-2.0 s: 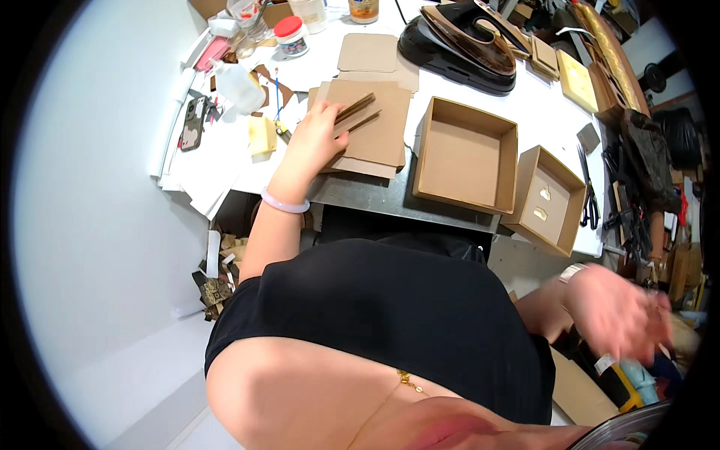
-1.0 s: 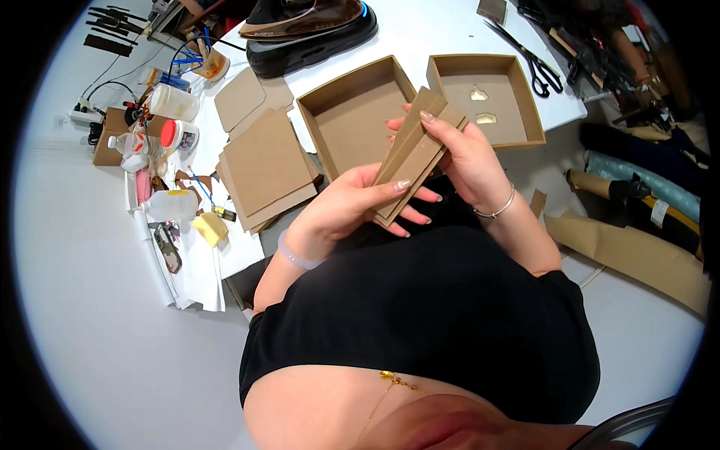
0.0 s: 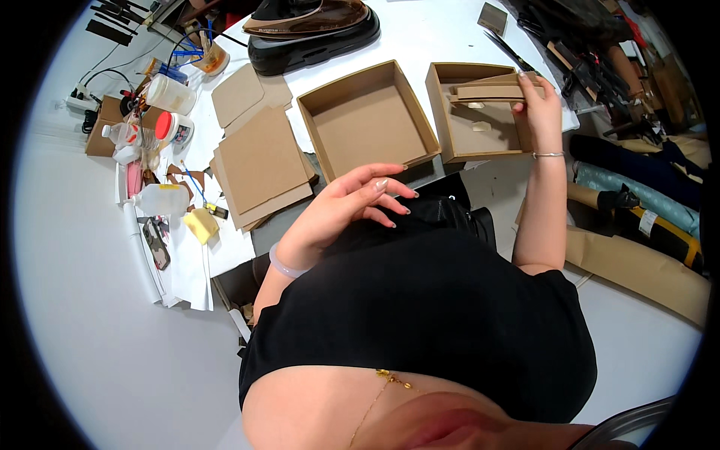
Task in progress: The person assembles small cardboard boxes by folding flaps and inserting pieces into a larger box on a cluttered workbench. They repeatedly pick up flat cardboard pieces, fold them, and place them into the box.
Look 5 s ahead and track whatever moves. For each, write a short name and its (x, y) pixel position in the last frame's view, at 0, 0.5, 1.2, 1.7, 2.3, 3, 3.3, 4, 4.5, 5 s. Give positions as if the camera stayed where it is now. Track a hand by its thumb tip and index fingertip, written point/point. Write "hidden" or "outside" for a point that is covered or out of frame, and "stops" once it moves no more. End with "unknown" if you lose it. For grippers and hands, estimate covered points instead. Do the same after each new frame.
bundle of narrow cardboard strips: (493, 89) (476, 94) (477, 100) (470, 103) (470, 111) stops
bunch of grey rounded-corner cardboard sheets: (241, 97) (241, 97) (241, 97) (241, 97) (245, 90) (242, 99) (239, 99) (181, 97) (228, 178) (221, 173)
large grey square cardboard sheet: (273, 92) (273, 92) (273, 92) (273, 92) (280, 92) (276, 101) (273, 103) (189, 100) (225, 180) (219, 174)
left hand: (382, 181)/(401, 172) (356, 177)/(376, 168) (225, 153)/(234, 135) (200, 155)/(205, 138) (236, 89)/(227, 104) (229, 107)/(229, 115) (226, 109)/(229, 115) (167, 116)/(165, 126) (200, 219)/(190, 207) (205, 215)/(190, 203)
right hand: (521, 74)/(525, 78) (510, 85)/(517, 77) (505, 115)/(495, 90) (488, 124)/(491, 108) (438, 121)/(435, 98) outside outside outside (261, 180)/(258, 121) (266, 160)/(264, 139)

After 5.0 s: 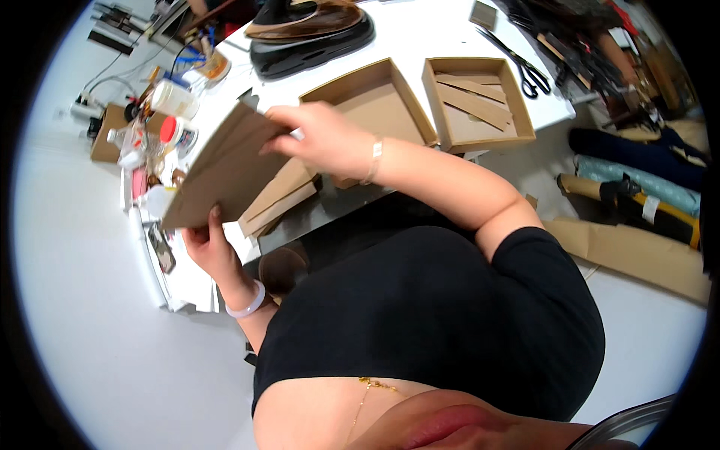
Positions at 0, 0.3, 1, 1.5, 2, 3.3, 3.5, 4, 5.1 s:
bunch of grey rounded-corner cardboard sheets: (227, 164) (310, 123) (348, 116) (487, 34) (328, 141) (416, 78) (424, 79) (419, 82) (364, 149)
large grey square cardboard sheet: (225, 165) (301, 118) (327, 117) (225, 176) (307, 149) (401, 74) (410, 72) (402, 76) (348, 140)
brown square cardboard sheet: (281, 187) (281, 187) (281, 187) (281, 187) (281, 187) (281, 187) (231, 183) (229, 180) (238, 174)
stack of square cardboard sheets: (278, 199) (278, 199) (278, 199) (278, 199) (278, 199) (266, 178) (260, 179) (250, 179) (238, 185)
left hand: (211, 208)/(195, 197) (260, 164)/(267, 149) (272, 149)/(276, 137) (191, 210)/(196, 199) (268, 175)/(273, 163) (246, 206)/(239, 211) (240, 207)/(243, 215) (229, 211)/(230, 210) (323, 169)/(321, 148)
right hand: (271, 150)/(270, 132) (355, 89)/(353, 78) (413, 87)/(406, 86) (495, 62)/(478, 49) (377, 98)/(376, 90) (442, 79)/(433, 71) (452, 80)/(444, 72) (446, 82)/(438, 73) (382, 131)/(383, 114)

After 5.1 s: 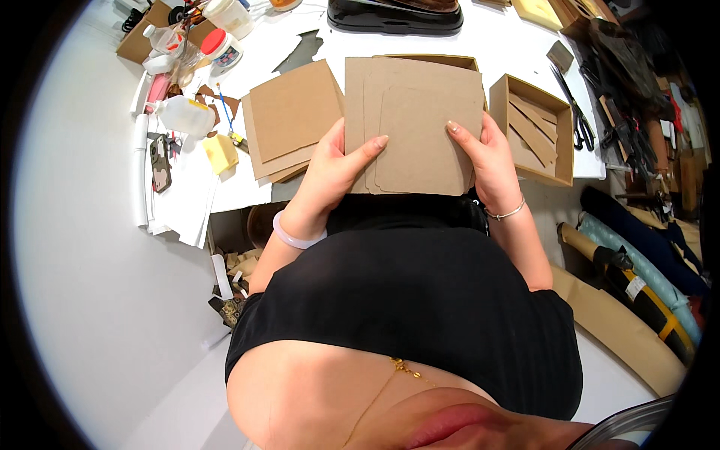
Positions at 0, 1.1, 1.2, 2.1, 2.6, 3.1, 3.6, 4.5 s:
bundle of narrow cardboard strips: (533, 128) (533, 128) (533, 128) (528, 126) (520, 126) (525, 116) (612, 135) (579, 139)
bunch of grey rounded-corner cardboard sheets: (421, 133) (411, 132) (410, 133) (352, 106) (355, 102) (366, 96) (394, 109) (388, 100)
large grey square cardboard sheet: (405, 118) (394, 116) (393, 116) (353, 103) (355, 98) (367, 93) (394, 107) (383, 99)
left hand: (384, 138)/(383, 116) (362, 133)/(374, 119) (368, 141)/(374, 122) (315, 123)/(312, 106) (320, 119)/(313, 101) (332, 112)/(326, 94) (362, 111)/(359, 101) (342, 96)/(320, 63)
right hand: (452, 123)/(452, 107) (440, 127)/(440, 110) (437, 129)/(437, 112) (525, 136)/(538, 107) (519, 133)/(526, 111) (522, 127)/(530, 114) (608, 117)/(603, 114) (561, 138)/(564, 134)

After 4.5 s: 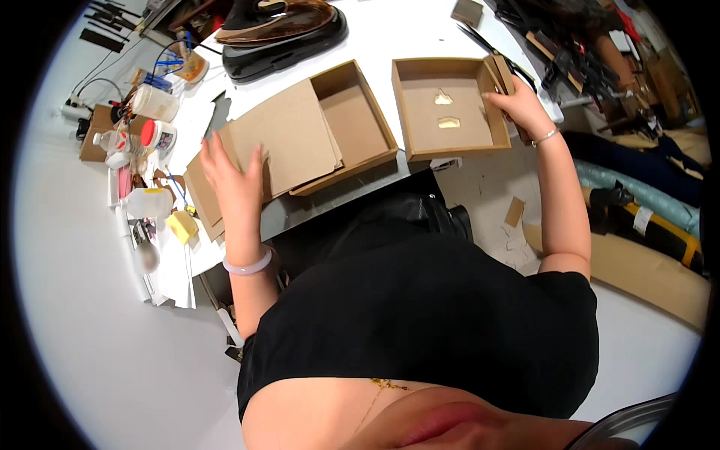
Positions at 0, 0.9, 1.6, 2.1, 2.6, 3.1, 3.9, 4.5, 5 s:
bundle of narrow cardboard strips: (505, 88) (518, 77) (483, 29) (465, 28) (419, 56) (365, 95) (330, 137) (381, 136) (399, 89)
bunch of grey rounded-corner cardboard sheets: (283, 137) (283, 137) (283, 137) (289, 139) (283, 140) (283, 123) (253, 111) (369, 31) (387, 28)
large grey square cardboard sheet: (280, 136) (280, 136) (280, 136) (287, 138) (281, 140) (278, 123) (230, 113) (149, 187) (223, 174)
small cardboard box frame: (450, 107) (447, 89) (423, 22) (411, 31) (403, 27) stops
left hand: (244, 151)/(212, 133) (432, 141)/(475, 109) (257, 146)/(222, 124) (260, 163)/(244, 152) (248, 165)/(249, 154) (239, 157)/(241, 140) (196, 183)/(188, 168) (133, 226)/(138, 217) (155, 237)/(139, 205)
right hand: (487, 95)/(493, 89) (500, 78)/(495, 58) (465, 20)/(468, 23) (446, 24)/(456, 30) (389, 55)/(389, 40) (334, 97)/(342, 79) (312, 127)/(322, 125) (377, 69)/(367, 71) (403, 67)/(391, 66)

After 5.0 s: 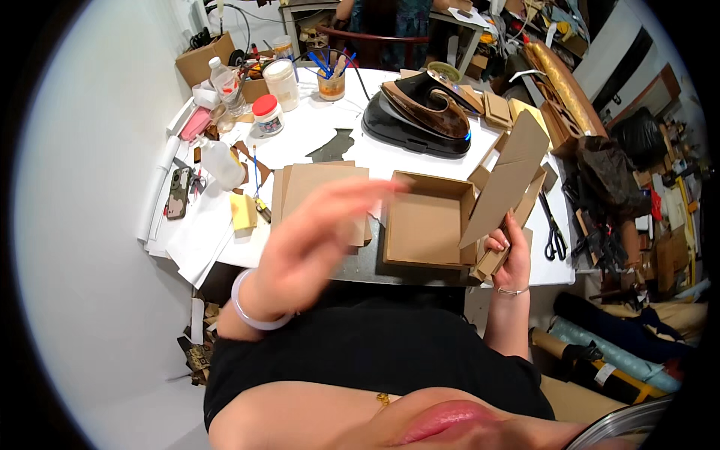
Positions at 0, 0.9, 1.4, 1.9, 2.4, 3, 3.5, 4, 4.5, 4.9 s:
bundle of narrow cardboard strips: (506, 231) (525, 262) (557, 276) (503, 249) (498, 235) (508, 245) (503, 248) (426, 197) (363, 192) (374, 176)
bunch of grey rounded-corner cardboard sheets: (507, 177) (535, 199) (574, 212) (462, 198) (449, 203) (465, 214) (458, 218) (469, 214) stops
large grey square cardboard sheet: (321, 189) (321, 189) (321, 189) (321, 189) (321, 189) (326, 205) (295, 173) (273, 165) (296, 166) (281, 167)
brown square cardboard sheet: (323, 199) (323, 199) (323, 199) (323, 199) (323, 199) (323, 199) (323, 199) (323, 199) (332, 206) (335, 189)
left hand: (352, 236)/(385, 207) outside/(593, 423) unknown
right hand: (512, 215)/(505, 211) (535, 242)/(530, 237) (568, 257)/(565, 255) (494, 234)/(495, 233) (485, 223)/(487, 228) (497, 234)/(496, 233) (489, 239)/(491, 232) (409, 181)/(404, 177) (347, 190)/(357, 186) (355, 175)/(363, 176)

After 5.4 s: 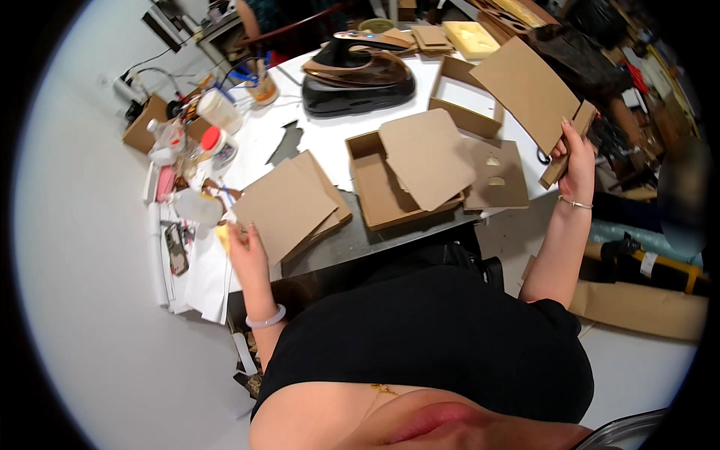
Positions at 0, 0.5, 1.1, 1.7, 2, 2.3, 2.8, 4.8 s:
bundle of narrow cardboard strips: (568, 144) (530, 139) (518, 115) (506, 103) (537, 130) (514, 100) (430, 136) (383, 187)
brown square cardboard sheet: (529, 92) (482, 113) (468, 88) (475, 72) (451, 69) (453, 138) (433, 149) (392, 185)
cardboard insert with two cutouts: (494, 173) (494, 173) (494, 173) (494, 173) (494, 173) (494, 173) (494, 173) (532, 143)
left hand: (246, 227)/(231, 221) (439, 112)/(436, 103) (447, 80)/(442, 79) (451, 68)/(443, 54) (402, 74)/(390, 61) (417, 151)/(404, 141) (411, 167)/(396, 154) (368, 205)/(348, 190)
right hand: (565, 122)/(562, 125) (522, 125)/(513, 121) (506, 104)/(505, 104) (495, 107)/(497, 111) (539, 108)/(525, 103) (505, 111)/(498, 86) (439, 151)/(431, 115) (570, 155)/(568, 142)

